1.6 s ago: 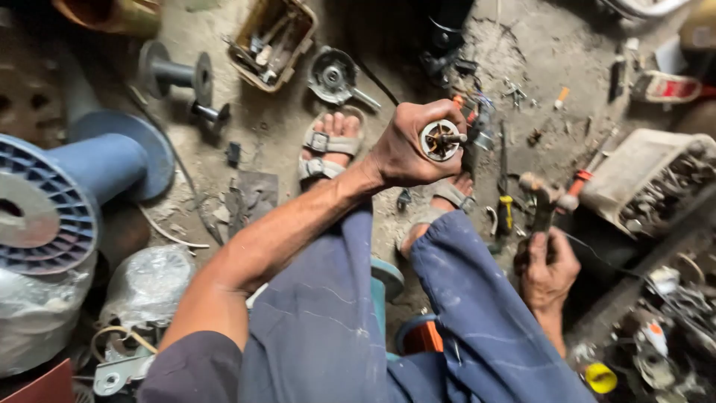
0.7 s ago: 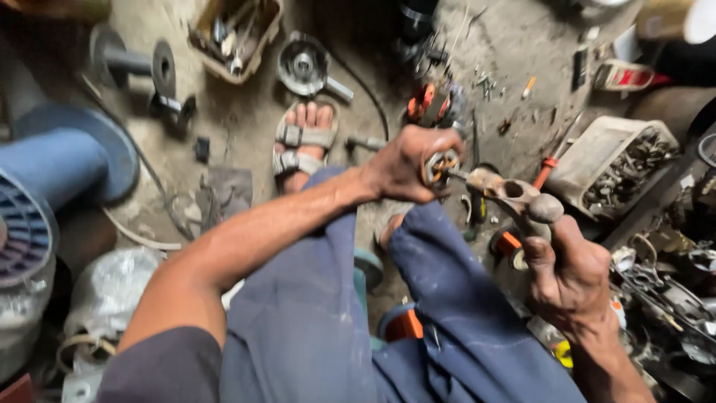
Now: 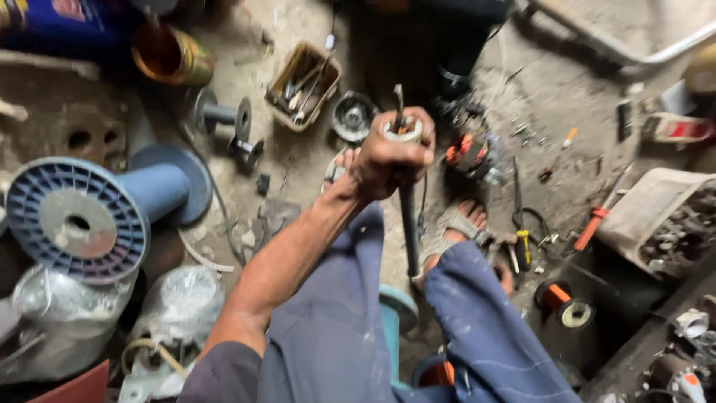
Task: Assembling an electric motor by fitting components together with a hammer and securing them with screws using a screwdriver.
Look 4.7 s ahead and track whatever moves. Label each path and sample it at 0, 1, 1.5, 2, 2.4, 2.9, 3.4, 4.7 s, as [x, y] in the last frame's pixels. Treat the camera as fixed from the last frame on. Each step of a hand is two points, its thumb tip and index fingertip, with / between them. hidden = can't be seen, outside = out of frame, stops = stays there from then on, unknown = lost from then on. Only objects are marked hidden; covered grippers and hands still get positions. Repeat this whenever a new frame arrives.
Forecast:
motor rotor with steel shaft: [402, 130] [422, 83] [461, 133] [445, 139] [439, 149] [452, 156] [448, 166] [459, 206]
small brown rotor spacer: [545, 175] [545, 175] [545, 175] [537, 179] [535, 180] [532, 182] [520, 183] [482, 214]
left hand: [431, 159]/[425, 142] [386, 77]/[401, 63] [409, 118]/[423, 139] [404, 129]/[419, 148] [417, 149]/[409, 159] [445, 167]/[431, 150] [442, 171]/[428, 152] [455, 222]/[446, 196]
right hand: [498, 266]/[507, 259] [494, 280]/[503, 268] [557, 192]/[563, 185] [546, 182]/[541, 183] [546, 176]/[542, 177] [532, 187]/[538, 178] [515, 189]/[522, 179] [484, 220]/[488, 218]

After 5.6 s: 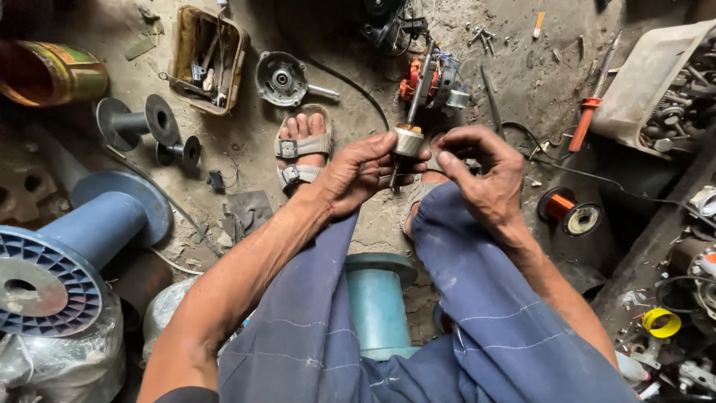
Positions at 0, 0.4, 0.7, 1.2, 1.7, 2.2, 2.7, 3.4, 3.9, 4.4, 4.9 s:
motor rotor with steel shaft: [407, 142] [414, 150] [431, 162] [507, 125] [525, 102] [551, 50] stops
small brown rotor spacer: [411, 130] [417, 138] [439, 153] [507, 117] hidden hidden hidden hidden hidden hidden hidden
motor stator with orange windings: [427, 82] [427, 82] [427, 82] [427, 82] [427, 82] [427, 82] [429, 84] [403, 116] [410, 119] [413, 120] [407, 122]
left hand: [398, 133]/[415, 137] [408, 151]/[415, 144] [416, 186]/[419, 155] [284, 287]/[327, 246] [334, 169]/[333, 159] [346, 170]/[348, 163] [366, 154]/[369, 145] [415, 163]/[402, 91] [412, 140]/[404, 87] [389, 155]/[402, 92] [392, 144]/[388, 90]
right hand: [438, 153]/[443, 140] [434, 154]/[435, 127] [424, 168]/[419, 143] [490, 120]/[500, 115] [506, 92]/[533, 86] [400, 76]/[457, 29] [416, 80]/[444, 38] [427, 103]/[425, 85] [406, 126]/[432, 92] [403, 124]/[431, 95] [392, 133]/[427, 95]

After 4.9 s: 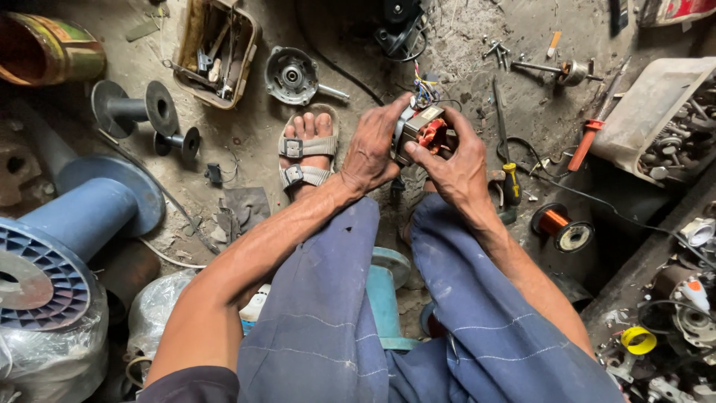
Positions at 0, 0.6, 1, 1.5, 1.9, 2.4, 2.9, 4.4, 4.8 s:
motor rotor with steel shaft: [572, 73] [572, 73] [572, 73] [572, 73] [572, 73] [572, 73] [572, 76] [434, 130] [435, 130]
motor stator with orange windings: [423, 133] [421, 135] [417, 137] [417, 136] [415, 139] [407, 123] [406, 125] [413, 130] [413, 132]
left hand: [402, 151]/[405, 98] [420, 165]/[414, 100] [420, 171]/[417, 101] [421, 167]/[419, 102] [420, 170]/[413, 103] [412, 169]/[410, 92] [412, 171]/[415, 94] [420, 175]/[423, 100] [421, 179]/[424, 104]
right hand: [407, 144]/[444, 107] [409, 169]/[442, 98] [413, 170]/[424, 105] [407, 167]/[416, 104] [402, 166]/[419, 107] [511, 89]/[511, 68] [572, 83]/[564, 76] [454, 140]/[461, 126] [450, 138]/[455, 132]

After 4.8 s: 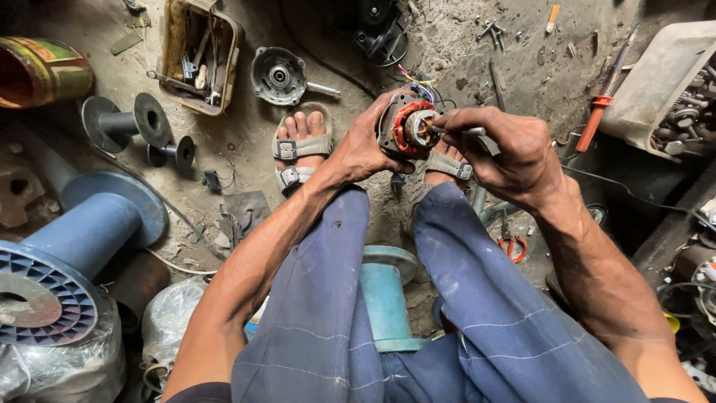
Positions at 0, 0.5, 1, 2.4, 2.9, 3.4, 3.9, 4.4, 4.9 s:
silver motor end cover with peg: [279, 76] [279, 76] [279, 76] [279, 76] [277, 80] [531, 20] [485, 122] [514, 115] [492, 123]
left hand: [418, 175]/[416, 97] [417, 175]/[415, 99] [415, 172]/[412, 96] [413, 167]/[401, 94] [412, 175]/[411, 122] [407, 169]/[396, 102] [407, 170]/[396, 99] [413, 173]/[403, 102] [416, 171]/[407, 101]
right hand: [442, 133]/[445, 127] [444, 137]/[444, 133] [451, 143]/[448, 131] [457, 93]/[483, 89] [296, 67]/[291, 47] [572, 29]/[579, 29] [477, 154]/[500, 128] [522, 130]/[517, 85] [516, 132]/[487, 97]

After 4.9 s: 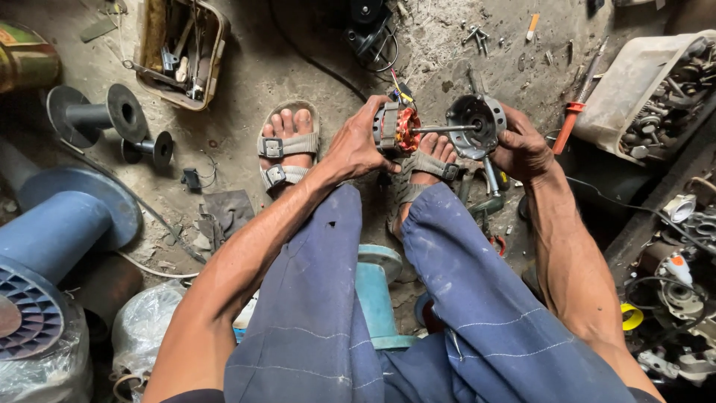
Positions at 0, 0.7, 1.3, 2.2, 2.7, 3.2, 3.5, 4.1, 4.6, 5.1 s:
motor rotor with steel shaft: [414, 130] [410, 128] [440, 127] [422, 128] [412, 148] [400, 132] stops
motor stator with orange windings: [397, 128] [391, 126] [390, 126] [392, 122] [391, 124] [367, 96] [366, 101] [362, 100] [361, 98] [362, 104]
silver motor end cover with peg: [475, 125] [458, 124] [423, 125] [410, 121] [402, 133] [384, 107] [384, 113] [379, 115] [379, 110] [380, 117]
left hand: [401, 172]/[393, 102] [397, 171]/[387, 102] [403, 172]/[391, 102] [405, 160]/[396, 96] [383, 159]/[388, 98] [393, 124]/[356, 87] [370, 144]/[351, 96] [373, 146]/[351, 106] stops
right hand: [499, 134]/[471, 100] [459, 144]/[470, 92] [418, 151]/[439, 98] [425, 138]/[438, 94] [418, 149]/[408, 116] [415, 135]/[409, 140] [407, 143]/[404, 140] [409, 140]/[405, 144] [412, 135]/[406, 152] [405, 139]/[398, 150]

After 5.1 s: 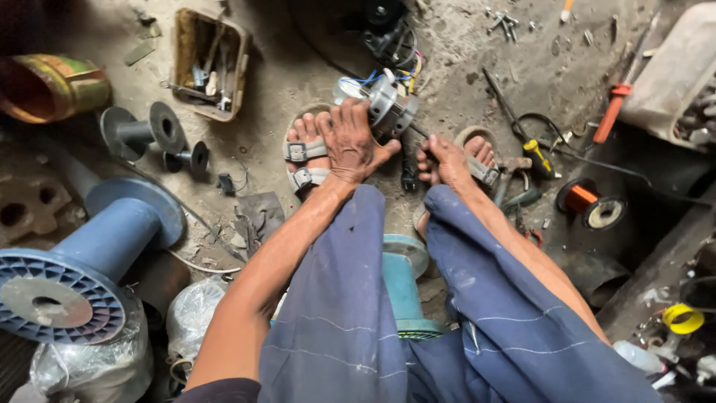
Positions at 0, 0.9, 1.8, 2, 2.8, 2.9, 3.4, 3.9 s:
motor rotor with steel shaft: [417, 130] [415, 128] [406, 113] [406, 114] [411, 121] [411, 121] [403, 114] [395, 107]
silver motor end cover with peg: [399, 115] [405, 115] [395, 101] [394, 102] [395, 103] [396, 103] [391, 107] [397, 102]
left hand: [394, 144]/[368, 107] [393, 139]/[373, 108] [383, 130]/[357, 99] [382, 131]/[355, 102] [398, 126]/[351, 106] [394, 127]/[351, 105] [392, 124]/[352, 106] [383, 137]/[359, 102]
right hand: [428, 134]/[422, 145] [430, 122]/[422, 145] [423, 114]/[416, 136] [417, 122]/[419, 123] [492, 34]/[490, 27] [500, 24]/[498, 23] [396, 101]/[396, 106] [418, 141]/[398, 114]

